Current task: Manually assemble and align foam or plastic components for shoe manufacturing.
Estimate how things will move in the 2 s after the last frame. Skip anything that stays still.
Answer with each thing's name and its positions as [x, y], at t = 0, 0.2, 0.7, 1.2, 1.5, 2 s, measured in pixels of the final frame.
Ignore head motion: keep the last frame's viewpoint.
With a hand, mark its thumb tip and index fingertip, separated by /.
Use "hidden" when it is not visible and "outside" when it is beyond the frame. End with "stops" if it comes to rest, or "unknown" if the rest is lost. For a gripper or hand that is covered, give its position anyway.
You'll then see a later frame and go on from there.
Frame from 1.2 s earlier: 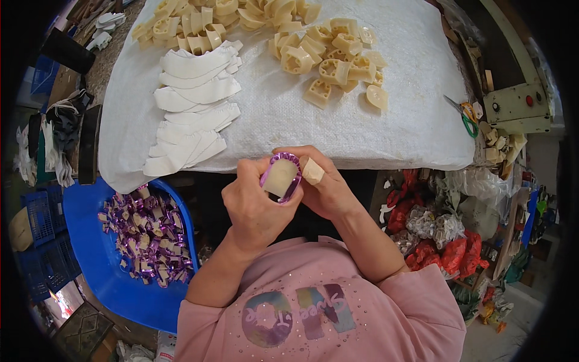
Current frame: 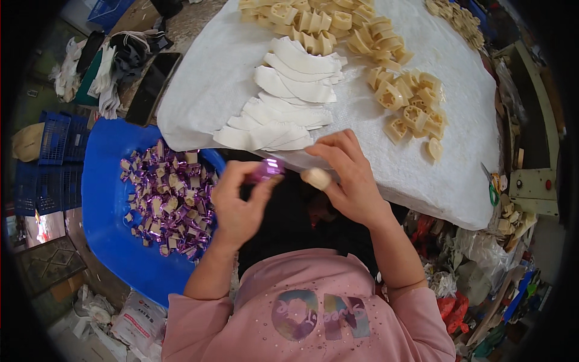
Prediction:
purple foil-wrapped shoe heel: [268, 169] [167, 176] hidden hidden hidden hidden
curved purple foil strip with white backing: [253, 140] [253, 140] [252, 129] [380, 103] [338, 164] [339, 155]
left hand: [270, 177]/[262, 168] [172, 180]/[163, 174] [236, 159]/[237, 149] [248, 145]/[256, 137] [345, 186]/[346, 176] [328, 155]/[345, 148]
right hand: [310, 176]/[310, 156] [278, 160]/[270, 144] [270, 140]/[266, 130] [385, 113]/[384, 107] [350, 182]/[355, 172] [399, 143]/[406, 129]

